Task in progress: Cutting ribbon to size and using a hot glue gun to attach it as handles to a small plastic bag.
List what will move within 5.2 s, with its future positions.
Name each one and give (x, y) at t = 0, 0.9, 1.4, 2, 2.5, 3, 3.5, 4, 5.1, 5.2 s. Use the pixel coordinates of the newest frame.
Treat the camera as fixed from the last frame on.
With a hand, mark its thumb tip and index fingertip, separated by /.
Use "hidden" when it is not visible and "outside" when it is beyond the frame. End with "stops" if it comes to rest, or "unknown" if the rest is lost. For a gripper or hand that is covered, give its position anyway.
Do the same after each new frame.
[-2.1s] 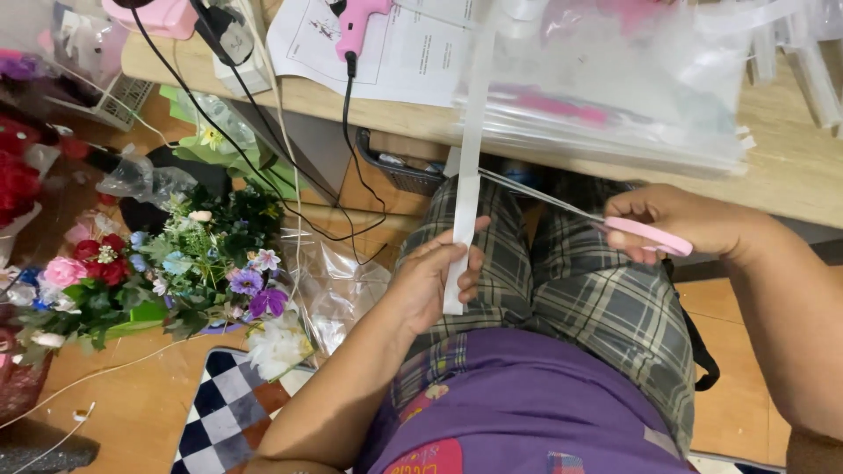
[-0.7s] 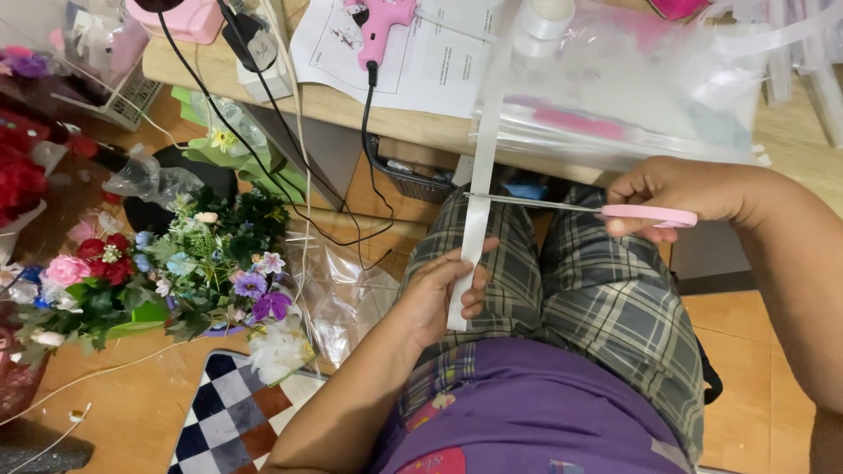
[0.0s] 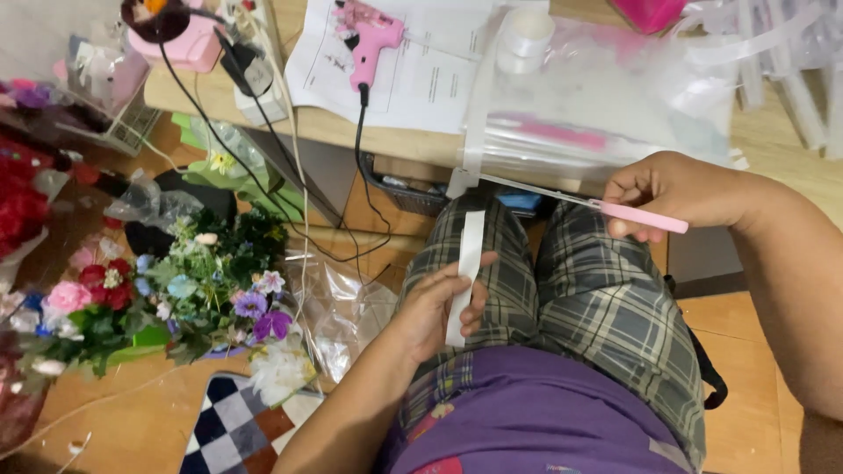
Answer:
pink-handled scissors: (599, 205) (805, 148) (810, 154) (802, 161) (815, 174) outside outside outside outside outside
white ribbon roll: (527, 36) (527, 36) (527, 36) (527, 36) (527, 36) (527, 36) (527, 36) (536, 24) outside outside
white ribbon strip: (465, 276) (542, 200) hidden hidden hidden hidden hidden hidden hidden hidden
bunch of white ribbon strips: (738, 55) (738, 55) (716, 47) outside outside (817, 130) (793, 114) stops
left hand: (470, 282)/(492, 256) (547, 176)/(570, 142) (682, 93)/(692, 33) outside outside (774, 121)/(784, 114) (747, 98)/(768, 45) (529, 81)/(528, 40) outside outside
right hand: (614, 234)/(616, 231) (798, 175)/(828, 145) (797, 187)/(825, 164) (795, 196)/(824, 173) (807, 200)/(833, 179) (829, 193)/outside (826, 196)/outside outside outside outside

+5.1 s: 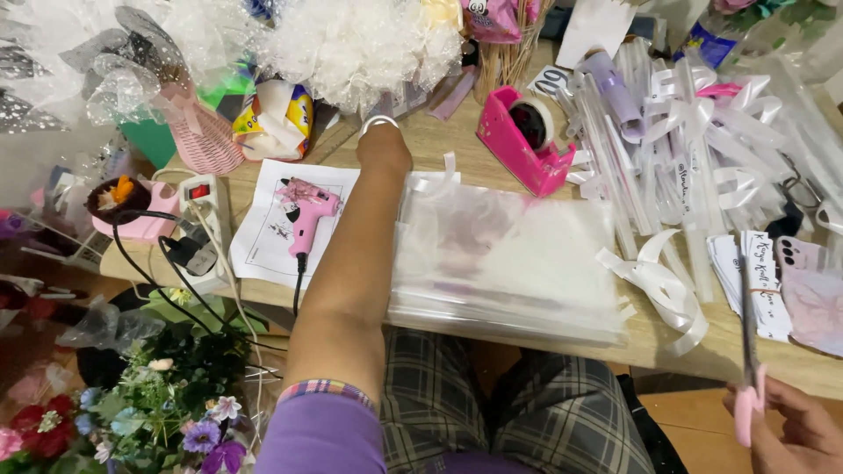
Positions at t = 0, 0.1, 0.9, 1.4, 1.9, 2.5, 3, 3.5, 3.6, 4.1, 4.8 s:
pink-handled scissors: (750, 362) (711, 348) (467, 180) stops
bunch of white ribbon strips: (655, 283) (655, 283) (655, 283) (655, 283) (640, 267) (644, 270) (653, 279) stops
clear plastic bag: (507, 261) (507, 261) (507, 261) (507, 261) (500, 267) (499, 267) (492, 276) (493, 275) (494, 277) (487, 287) (491, 276)
left hand: (397, 155)/(395, 140) (397, 149)/(394, 141) (395, 321)/(375, 286) (390, 320)/(370, 282) (390, 308)/(370, 272) (384, 334)/(367, 294) (389, 337)/(389, 336) (392, 340)/(381, 317) (391, 340)/(369, 307) (399, 354)/(365, 312) (395, 337)/(339, 259)
right hand: (734, 398)/(753, 379) (709, 383)/(735, 355) (481, 190)/(487, 175) (492, 275)/(498, 237) (626, 318)/(623, 285) (638, 294)/(643, 284) (602, 345)/(616, 322) (584, 345)/(606, 313) (582, 344)/(604, 311) (581, 342)/(611, 286) (620, 347)/(675, 272)

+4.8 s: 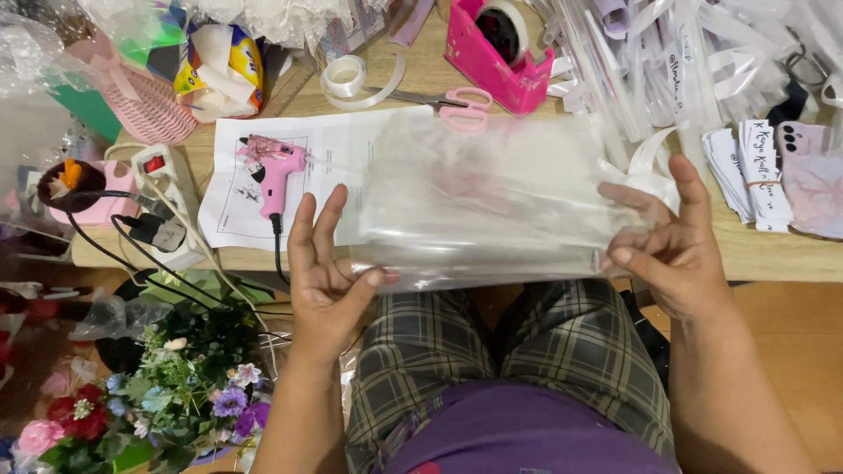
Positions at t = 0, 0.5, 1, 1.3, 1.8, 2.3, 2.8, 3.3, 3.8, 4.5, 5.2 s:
clear plastic bag: (481, 204) (498, 203) (543, 334) (525, 397) outside (696, 412) (610, 404) (612, 428) (601, 422) (527, 363) (476, 240)
left hand: (381, 275)/(307, 201) (353, 227)/(352, 179) (436, 250)/(458, 220) (437, 243)/(474, 228) (457, 247)/(478, 224) (525, 465)/(554, 333) (483, 375)/(493, 359) (470, 397)/(466, 395) (432, 414)/(435, 379) (388, 356)/(407, 352) (386, 217)/(371, 190)
right hand: (619, 253)/(673, 163) (650, 213)/(724, 135) (643, 396)/(619, 350) (647, 443)/(629, 462) outside (792, 385)/(818, 375) (800, 387)/(797, 384) outside (793, 422)/(797, 419) (685, 315)/(684, 315) (521, 212)/(538, 162)

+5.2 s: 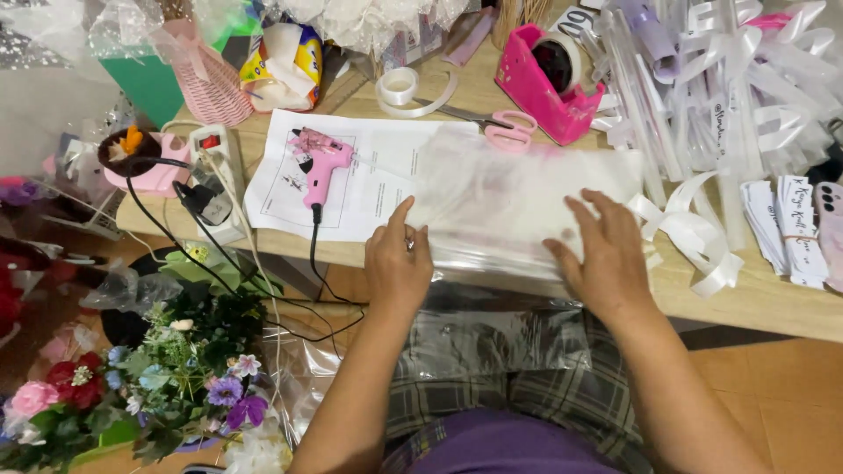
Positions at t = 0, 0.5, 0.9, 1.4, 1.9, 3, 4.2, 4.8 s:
clear plastic bag: (507, 263) (500, 251) (497, 252) (499, 247) (488, 234) (502, 223) (491, 230) (486, 231)
pink hot glue gun: (323, 157) (323, 157) (311, 153) (292, 121) (539, 205) (631, 203) (577, 184) (536, 184)
left hand: (421, 229)/(411, 202) (350, 198)/(325, 182) (315, 183)/(299, 193) (297, 178)/(284, 172) (519, 256)/(493, 235) (453, 220)/(419, 181) (421, 188)/(426, 201) (427, 192)/(429, 200)
right hand: (551, 243)/(574, 197) (500, 275)/(518, 224) (501, 275)/(515, 220) (504, 271)/(517, 220) (493, 276)/(514, 236) (582, 241)/(593, 203) (560, 220)/(560, 217) (521, 211)/(519, 198)

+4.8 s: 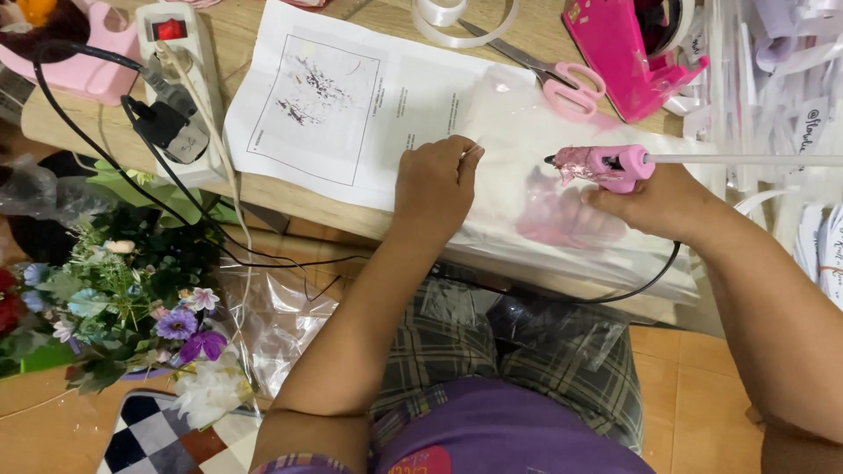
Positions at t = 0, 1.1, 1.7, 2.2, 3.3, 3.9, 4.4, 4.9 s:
clear plastic bag: (547, 217) (550, 221) (562, 215) (564, 218) (695, 231) stops
pink hot glue gun: (609, 166) (601, 167) (639, 178) (631, 198) (670, 190) (666, 190) (381, 78) (352, 82)
left hand: (475, 153)/(473, 162) (473, 153)/(470, 158) (472, 152)/(469, 160) (471, 152)/(467, 161) (556, 209)/(550, 187) (646, 264)/(609, 256) (393, 163)/(370, 163) (361, 133)/(345, 151)
right hand: (587, 197)/(579, 178) (586, 199)/(595, 195) (622, 207)/(598, 168) (619, 225)/(605, 202) (628, 208)/(627, 199) (609, 231)/(607, 190) (637, 241)/(630, 174) (633, 235)/(630, 176)

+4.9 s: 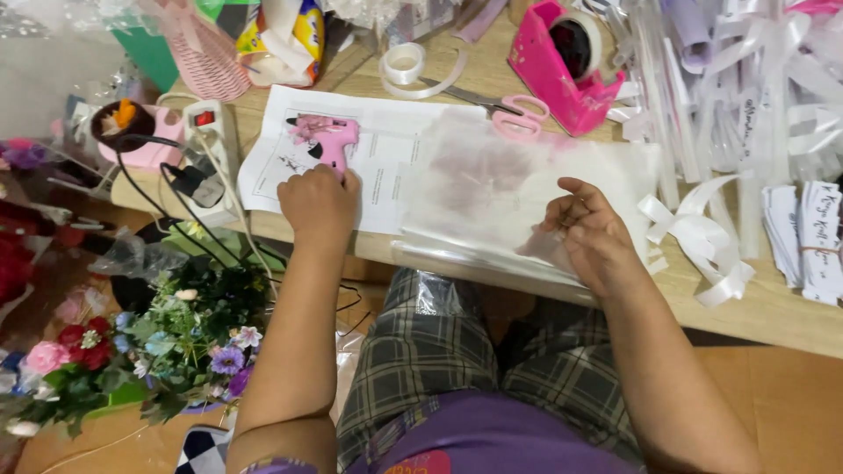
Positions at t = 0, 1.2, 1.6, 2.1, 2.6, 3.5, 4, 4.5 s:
white ribbon strip: hidden (632, 240) (550, 318) (548, 285) (539, 249) (513, 186) (508, 189) (507, 191)
left hand: (341, 175)/(330, 190) (536, 251)/(536, 229) (547, 312)/(549, 317) (526, 292)/(528, 293) (509, 258)/(508, 246) (493, 191)/(491, 186) (491, 191)/(490, 174) (490, 194)/(488, 177)
right hand: (571, 232)/(565, 181) (661, 231)/(655, 234) (564, 336)/(568, 293) (627, 287)/(573, 283) (569, 262)/(567, 211) (529, 198)/(531, 195) (525, 198)/(535, 197) (532, 188)/(546, 171)

